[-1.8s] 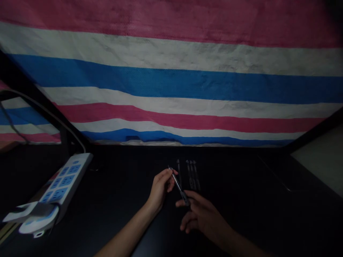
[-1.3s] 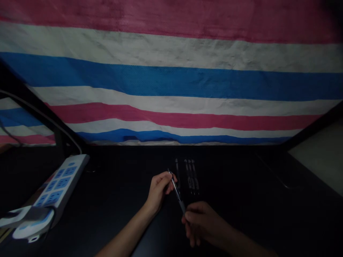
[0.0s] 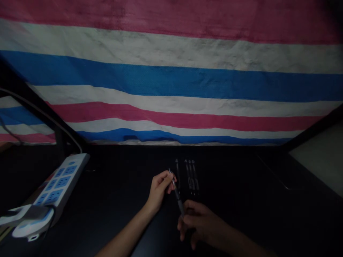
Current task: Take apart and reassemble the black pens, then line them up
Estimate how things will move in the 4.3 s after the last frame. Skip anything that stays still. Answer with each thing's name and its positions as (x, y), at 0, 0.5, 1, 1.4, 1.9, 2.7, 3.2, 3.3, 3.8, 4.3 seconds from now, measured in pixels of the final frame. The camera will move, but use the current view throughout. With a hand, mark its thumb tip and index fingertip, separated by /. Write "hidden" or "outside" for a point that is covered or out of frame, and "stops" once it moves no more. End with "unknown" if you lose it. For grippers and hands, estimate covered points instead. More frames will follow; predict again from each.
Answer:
left hand: (174, 173)/(177, 182) (173, 173)/(176, 182) (174, 173)/(176, 182) (161, 164)/(165, 171) (169, 170)/(172, 179) (171, 175)/(174, 183) (171, 174)/(174, 183) (170, 175)/(174, 183) (171, 175)/(174, 184) (179, 179)/(179, 169)
right hand: (183, 215)/(181, 216) (183, 216)/(180, 217) (181, 220)/(179, 222) (183, 237)/(184, 224) (182, 230)/(184, 223) (182, 216)/(183, 217) (185, 203)/(180, 218) (184, 207)/(180, 213) (182, 214)/(182, 221) (184, 208)/(181, 208)

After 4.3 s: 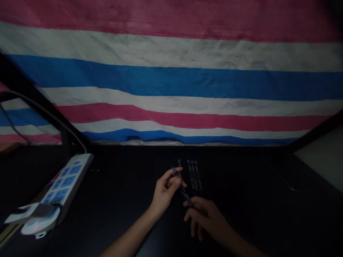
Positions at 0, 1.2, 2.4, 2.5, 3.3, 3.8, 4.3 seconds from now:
black pen: (182, 187) (178, 184) (179, 177) stops
left hand: (182, 178)/(182, 168) (178, 173)/(173, 163) (175, 174)/(180, 166) (179, 180)/(184, 170) (185, 196)/(189, 189) (184, 197)/(190, 188) (177, 178)/(181, 176)
right hand: (188, 207)/(184, 207) (189, 205)/(186, 208) (201, 199)/(190, 195) (201, 200)/(189, 194) (196, 200)/(187, 196) (192, 198)/(190, 201) (199, 199)/(193, 202)

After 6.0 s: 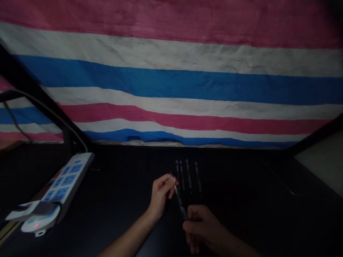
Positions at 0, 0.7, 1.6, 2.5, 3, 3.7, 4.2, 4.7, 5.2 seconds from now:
left hand: (176, 176)/(178, 185) (174, 175)/(177, 182) (173, 173)/(175, 181) (162, 163)/(164, 170) (172, 172)/(174, 181) (171, 175)/(173, 184) stops
right hand: (181, 225)/(187, 224) (185, 210)/(181, 216) (184, 215)/(180, 220) (184, 234)/(188, 228) (184, 229)/(188, 222) (183, 218)/(184, 219) (187, 204)/(182, 218) (183, 216)/(184, 217) (185, 210)/(186, 218)

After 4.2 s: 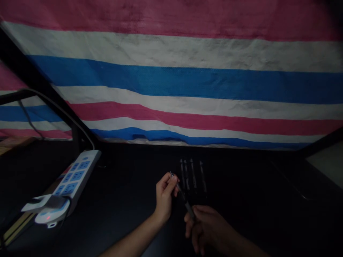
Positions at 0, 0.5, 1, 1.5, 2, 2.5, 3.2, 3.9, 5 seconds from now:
black pen: (184, 198) (183, 196) (184, 195) (185, 196) (180, 183) (180, 184) (178, 179) (182, 177) (184, 176)
left hand: (176, 176)/(178, 184) (177, 175)/(178, 185) (177, 176)/(179, 183) (178, 179)/(182, 185) (179, 173)/(174, 158) (180, 171)/(178, 162) (179, 166)/(175, 159) (188, 191)/(189, 169) (194, 200)/(196, 183)
right hand: (192, 204)/(187, 218) (188, 216)/(189, 217) (190, 210)/(191, 218) (196, 212)/(195, 228) (193, 206)/(188, 212) (193, 207)/(189, 213) (193, 207)/(189, 213) (203, 199)/(194, 197) (197, 198)/(193, 200)

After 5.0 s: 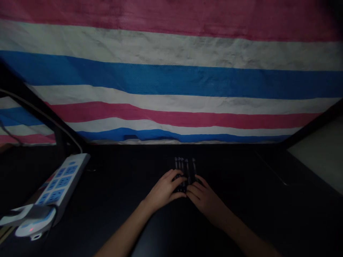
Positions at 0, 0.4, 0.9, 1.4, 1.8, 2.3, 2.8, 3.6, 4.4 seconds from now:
black pen: (189, 174) (189, 175) (195, 174) (178, 191) (180, 195) (177, 196) (177, 194) (177, 195) (174, 195)
left hand: (187, 196)/(188, 180) (178, 179)/(181, 170) (173, 170)/(173, 181) (171, 170)/(176, 179) (175, 175)/(179, 184) (172, 172)/(176, 180) (172, 172)/(175, 181) (172, 172)/(176, 181) (163, 166)/(167, 173)
right hand: (190, 194)/(187, 197) (193, 193)/(188, 195) (211, 193)/(214, 193) (187, 201)/(178, 212) (183, 222)/(189, 220) (186, 205)/(180, 217) (185, 212)/(181, 216) (183, 220)/(183, 221) (186, 231)/(188, 222)

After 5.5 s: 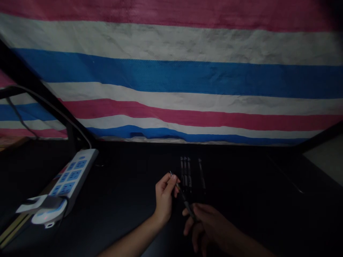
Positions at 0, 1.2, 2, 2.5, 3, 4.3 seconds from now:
black pen: (183, 197) (184, 195) (181, 185) (180, 183) (178, 180) (179, 176)
left hand: (177, 174)/(179, 183) (178, 177)/(183, 185) (181, 173)/(176, 163) (180, 171)/(174, 159) (178, 168)/(174, 158) (174, 169)/(176, 175)
right hand: (191, 206)/(187, 216) (191, 212)/(190, 226) (193, 206)/(188, 210) (192, 207)/(189, 210) (192, 207)/(189, 210) (211, 187)/(201, 186)

